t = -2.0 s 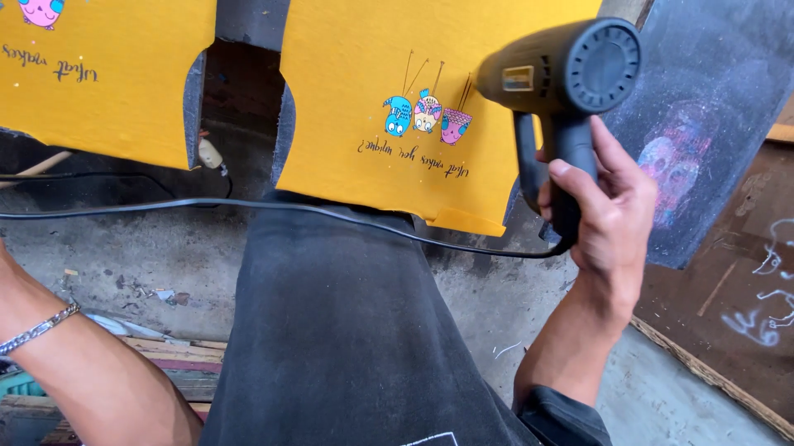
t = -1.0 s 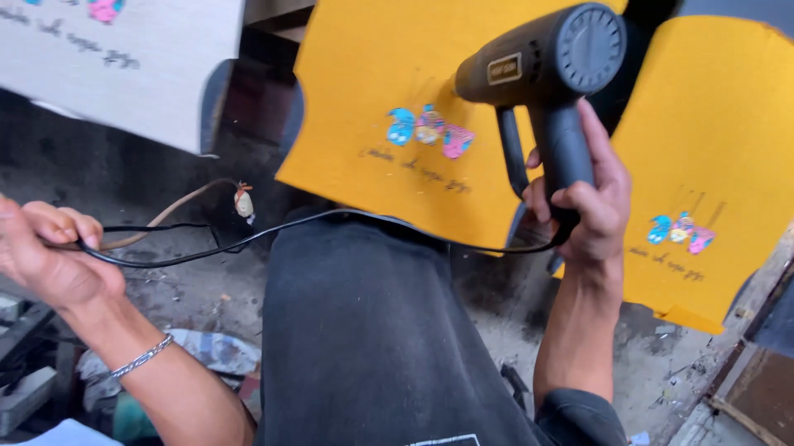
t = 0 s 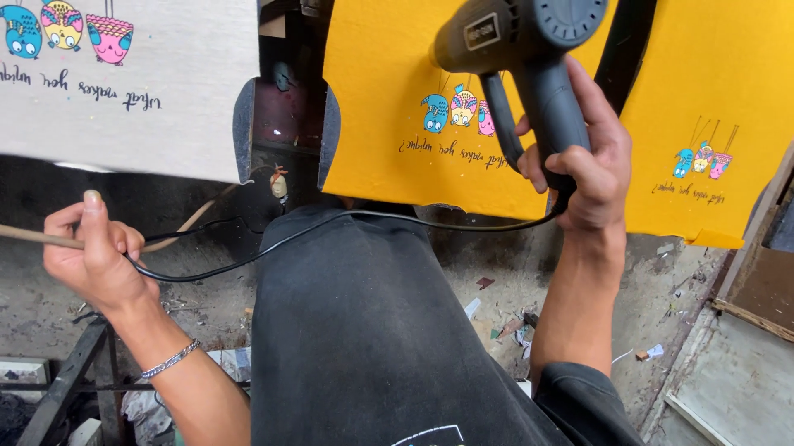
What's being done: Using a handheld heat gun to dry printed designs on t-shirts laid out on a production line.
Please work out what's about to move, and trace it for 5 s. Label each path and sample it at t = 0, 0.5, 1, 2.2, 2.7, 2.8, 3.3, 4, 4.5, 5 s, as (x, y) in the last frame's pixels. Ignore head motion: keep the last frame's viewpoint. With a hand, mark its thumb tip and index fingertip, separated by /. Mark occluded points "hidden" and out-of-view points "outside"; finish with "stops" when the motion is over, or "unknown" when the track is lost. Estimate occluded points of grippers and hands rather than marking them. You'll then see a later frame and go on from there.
black heat gun: (527, 62) (555, 84) (591, 110) (513, 126) (522, 133) (496, 140) (519, 164) (539, 176) (554, 187) (594, 189)
tan extension cable: (56, 240) (62, 234) (69, 240) (88, 232) (95, 218) (91, 222) (101, 217) (113, 219) (126, 210) (131, 206)
left hand: (90, 195)/(96, 218) (90, 186)/(98, 211) (100, 195)/(107, 218) (113, 183)/(117, 206) (121, 170)/(123, 192) (118, 174)/(120, 199) (135, 175)/(134, 197) (145, 174)/(144, 197) (158, 168)/(152, 189) (157, 166)/(154, 187)
right hand: (557, 163)/(564, 57) (570, 186)/(586, 88) (596, 215)/(615, 121) (546, 230)/(555, 137) (540, 241)/(558, 148) (522, 242)/(533, 151) (541, 267)/(553, 177) (560, 280)/(574, 188) (577, 288)/(591, 203) (596, 288)/(619, 211)

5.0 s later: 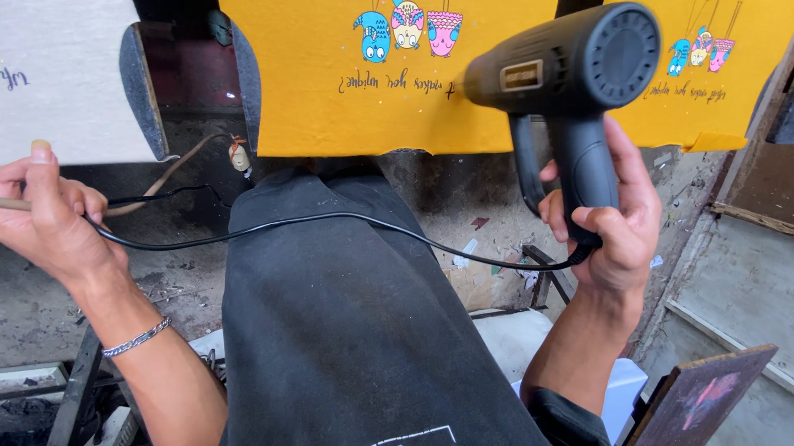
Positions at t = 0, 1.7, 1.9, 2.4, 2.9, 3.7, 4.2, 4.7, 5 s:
black heat gun: (571, 97) outside outside outside outside outside outside outside outside
tan extension cable: (20, 204) outside outside outside outside outside outside outside outside
left hand: (38, 151)/(46, 178) outside outside outside outside outside outside outside outside
right hand: (580, 218)/(602, 121) (554, 51)/outside (461, 58)/outside outside outside outside outside outside outside

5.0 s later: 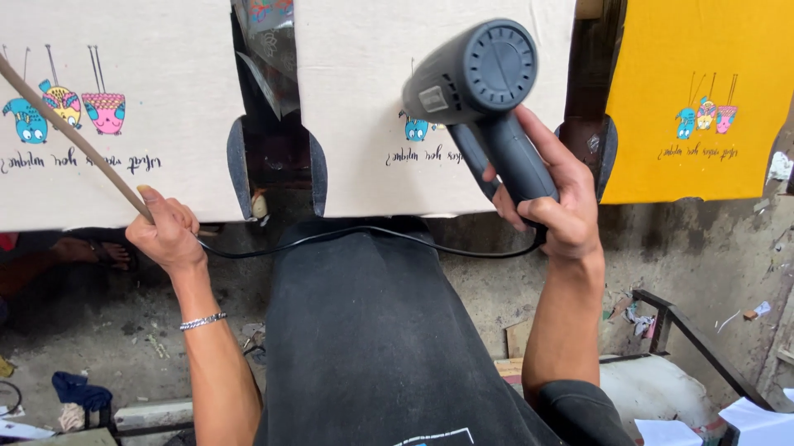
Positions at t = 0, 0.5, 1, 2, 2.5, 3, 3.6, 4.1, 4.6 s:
black heat gun: (481, 105) (560, 120) (524, 114) (571, 141) (473, 173) (535, 183) (539, 179) (559, 187) (572, 194)
tan extension cable: (84, 146) (103, 166) (107, 175) (86, 163) (31, 96) (41, 104) (47, 122) (62, 135) (78, 158)
right hand: (524, 211)/(519, 109) (577, 221)/(594, 126) (548, 221)/(556, 128) (580, 244)/(602, 151) (519, 273)/(512, 173) (557, 280)/(568, 185) (559, 280)/(568, 185) (573, 287)/(589, 191) (599, 292)/(612, 202)

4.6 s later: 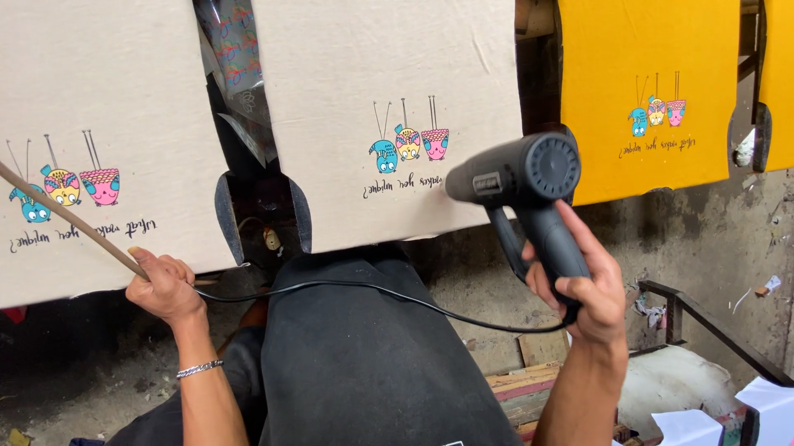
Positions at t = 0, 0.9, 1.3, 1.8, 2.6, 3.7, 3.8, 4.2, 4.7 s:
black heat gun: (524, 196) (366, 128) (32, 145) outside outside outside outside outside outside
tan extension cable: (74, 221) outside outside outside outside outside outside outside outside
left hand: (135, 248)/(176, 287) outside outside outside outside outside outside outside outside
right hand: (560, 284)/(561, 198) (446, 213)/(409, 124) (107, 242)/(67, 131) outside outside outside outside outside outside

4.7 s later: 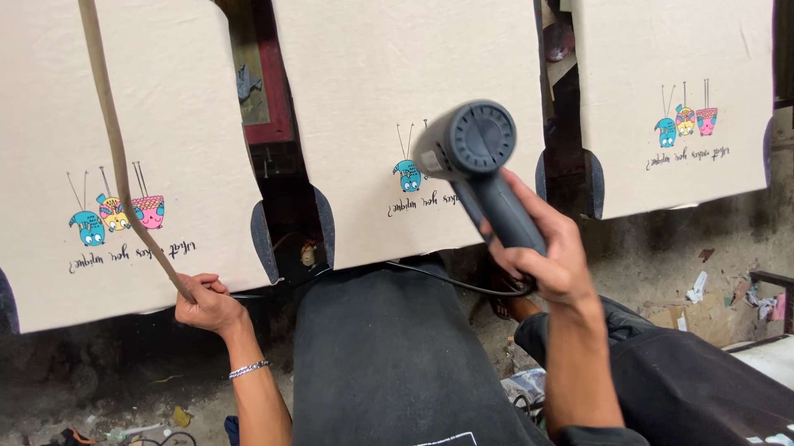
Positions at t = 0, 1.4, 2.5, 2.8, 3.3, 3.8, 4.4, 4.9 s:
black heat gun: (474, 167) (540, 168) (576, 234) (577, 220) (530, 229) (529, 231) (479, 213) (447, 202)
tan extension cable: (122, 186) (112, 185) (123, 217) (122, 224) (128, 225) (120, 203) (192, 155) (186, 158)
left hand: (177, 273)/(216, 278) (177, 270)/(213, 279) (176, 275)/(215, 282) (175, 278)/(214, 283) (178, 274)/(216, 282) (178, 275)/(215, 282) (206, 265)/(224, 271) (204, 269)/(220, 267)
right hand: (506, 260)/(500, 175) (554, 254)/(563, 174) (603, 318)/(611, 239) (597, 307)/(605, 230) (576, 314)/(577, 237) (562, 313)/(562, 231) unknown

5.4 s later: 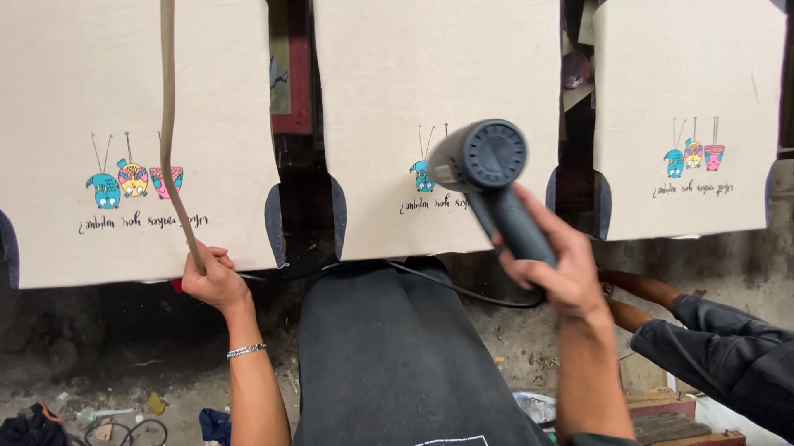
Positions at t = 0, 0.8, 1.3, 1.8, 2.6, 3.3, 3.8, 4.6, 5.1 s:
black heat gun: (484, 178) (536, 121) (400, 116) (45, 120) outside (17, 136) outside outside outside
tan extension cable: (167, 161) (164, 176) outside outside outside outside outside outside outside
left hand: (198, 239)/(224, 253) (192, 240)/(223, 255) outside/(69, 321) outside outside outside outside outside outside
right hand: (515, 266)/(514, 187) (566, 207)/(567, 127) (452, 210)/(438, 118) (82, 220)/(87, 123) (10, 220)/(37, 126) (18, 238)/(60, 146) outside (3, 272)/(36, 182) outside

